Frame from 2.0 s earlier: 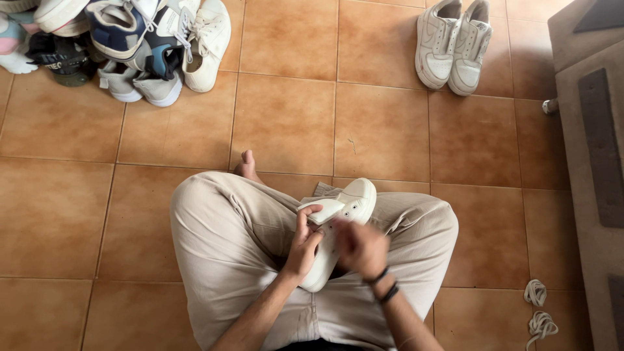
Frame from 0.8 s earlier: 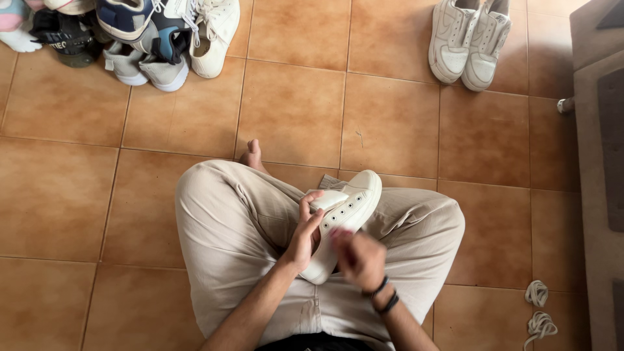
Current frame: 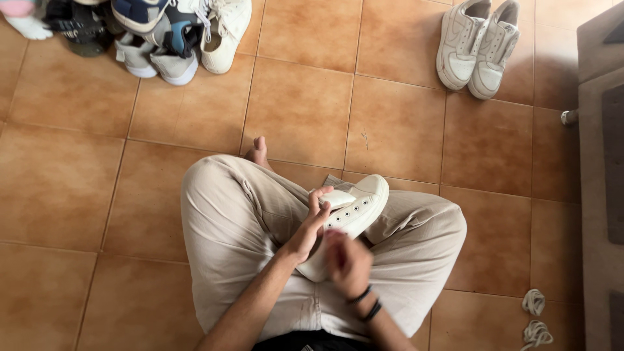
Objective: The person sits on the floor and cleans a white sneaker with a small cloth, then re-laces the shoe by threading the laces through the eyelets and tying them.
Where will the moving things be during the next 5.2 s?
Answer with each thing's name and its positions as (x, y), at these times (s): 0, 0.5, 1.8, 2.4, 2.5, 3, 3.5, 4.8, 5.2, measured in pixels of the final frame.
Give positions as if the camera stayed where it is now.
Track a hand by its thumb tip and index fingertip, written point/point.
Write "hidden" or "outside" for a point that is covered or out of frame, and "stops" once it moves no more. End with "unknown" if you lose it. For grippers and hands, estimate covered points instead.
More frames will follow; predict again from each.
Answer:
white canvas sneaker without laces: (345, 220) (340, 226) (346, 218) (330, 183) (329, 182) (332, 187) (341, 184) (294, 162) (305, 162)
pink and navy cloth: (336, 246) (378, 205) (328, 255) (354, 226) (345, 237) (368, 231) (363, 185) (309, 164) (284, 154)
left hand: (323, 202)/(330, 189) (331, 220)/(324, 190) (332, 222)/(330, 191) (345, 224)/(349, 206) (338, 221)/(347, 209) (343, 224)/(349, 213) (323, 192)/(329, 169) (270, 174)/(262, 161) (271, 174)/(262, 159)
right hand: (332, 244)/(330, 240) (372, 198)/(374, 196) (326, 258)/(322, 251) (351, 217)/(353, 212) (340, 234)/(340, 228) (369, 221)/(370, 215) (353, 192)/(351, 183) (302, 168)/(302, 162) (282, 161)/(283, 152)

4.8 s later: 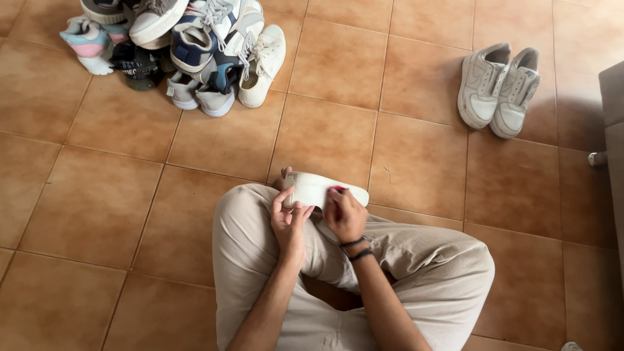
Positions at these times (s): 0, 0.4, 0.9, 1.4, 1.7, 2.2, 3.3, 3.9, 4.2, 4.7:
white canvas sneaker without laces: (322, 193) (332, 193) (328, 195) (324, 194) (325, 188) (330, 187) (358, 164) stops
pink and navy cloth: (336, 195) (315, 185) (365, 199) (349, 192) (350, 199) (356, 205) (410, 200) stops
left hand: (300, 203)/(293, 191) (301, 203)/(293, 190) (302, 201)/(294, 188) (298, 202)/(290, 189) (319, 198)/(293, 175) (324, 194)/(294, 171) (359, 151)/(345, 114) (381, 164)/(379, 152) (354, 145)/(364, 133) (348, 182)/(367, 149)
right hand: (330, 199)/(331, 193) (313, 191)/(314, 183) (363, 190)/(365, 186) (345, 194)/(347, 189) (345, 199)/(350, 190) (355, 202)/(356, 197) (365, 206)/(380, 175) (360, 198)/(375, 183) (367, 186)/(389, 149) (365, 183)/(372, 163)

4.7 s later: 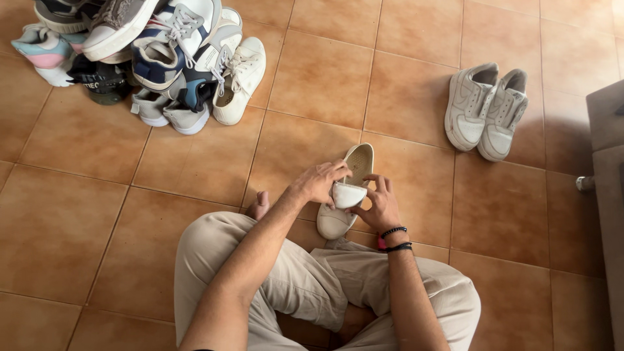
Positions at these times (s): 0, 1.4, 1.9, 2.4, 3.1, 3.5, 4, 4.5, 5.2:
white canvas sneaker without laces: (346, 191) (348, 195) (346, 196) (346, 196) (345, 194) (364, 174) (388, 153) (425, 112) (431, 98)
left hand: (332, 211)/(352, 176) (341, 204)/(341, 169) (343, 191)/(348, 172) (347, 195)/(351, 172) (337, 225)/(319, 178) (353, 214)/(343, 176) (390, 201)/(370, 158) (428, 154)/(410, 115) (430, 149)/(417, 110)
right hand: (349, 212)/(356, 191) (356, 188)/(370, 192) (373, 187)/(375, 167) (359, 188)/(360, 168) (359, 194)/(369, 184) (362, 215)/(380, 186) (392, 192)/(403, 171) (422, 165)/(440, 152) (426, 156)/(447, 138)

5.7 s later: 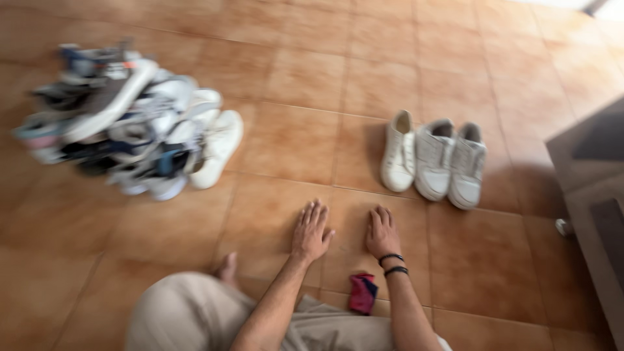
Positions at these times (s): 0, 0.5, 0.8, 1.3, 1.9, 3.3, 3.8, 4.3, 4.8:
white canvas sneaker with laces: (217, 148) (217, 148) (217, 148) (216, 144) (264, 179) (312, 250) (296, 245) (292, 249) (307, 263)
left hand: (334, 232)/(326, 206) (232, 219)/(231, 209) (189, 197)/(176, 185) (202, 200)/(179, 184) (236, 216)/(223, 192) (269, 238)/(270, 217) (278, 254)/(280, 227) (282, 264)/(285, 237) (302, 259)/(298, 245)
right hand: (371, 226)/(374, 210) (320, 253)/(322, 233) (255, 238)/(256, 221) (202, 201)/(194, 173) (247, 231)/(254, 226) (312, 297)/(322, 266) (303, 306)/(320, 277) (297, 311)/(307, 285) (321, 265)/(324, 260)

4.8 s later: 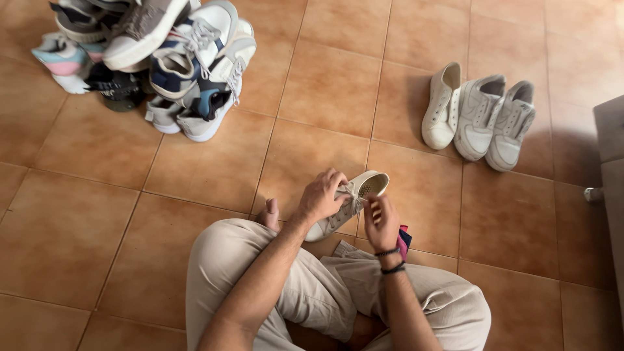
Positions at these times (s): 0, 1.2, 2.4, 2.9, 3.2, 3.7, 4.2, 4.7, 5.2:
left hand: (347, 197)/(344, 184) (347, 196)/(347, 190) (346, 196)/(346, 192) (350, 198)/(347, 193) (349, 200)/(348, 193) (347, 196)/(344, 192) (346, 197)/(345, 193) stops
right hand: (365, 203)/(367, 198) (353, 198)/(357, 191) stops

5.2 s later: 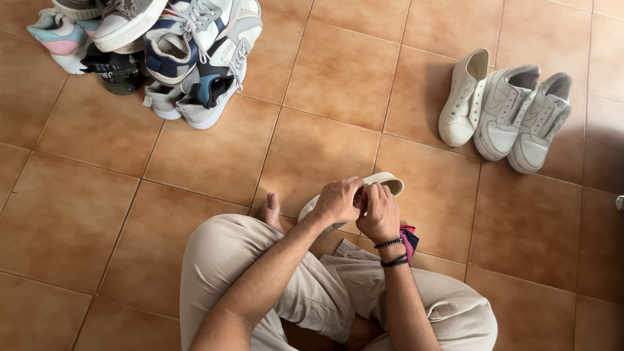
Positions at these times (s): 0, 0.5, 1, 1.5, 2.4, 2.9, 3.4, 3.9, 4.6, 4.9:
left hand: (362, 202)/(358, 194) (357, 192)/(355, 189) (361, 193)/(359, 187) (366, 198)/(362, 190) (362, 192)/(358, 186) (361, 187)/(354, 186) (362, 187)/(357, 185) (360, 185)/(353, 185) (357, 182)/(354, 180) (346, 169)/(345, 168)
right hand: (363, 201)/(366, 195) (361, 200)/(365, 201) (367, 196)/(367, 189) (367, 198)/(370, 193) (366, 194)/(371, 186) (368, 191)/(371, 185) (368, 192)/(369, 186) (372, 192)/(375, 190) (372, 190)/(374, 186) (387, 185)/(384, 185)

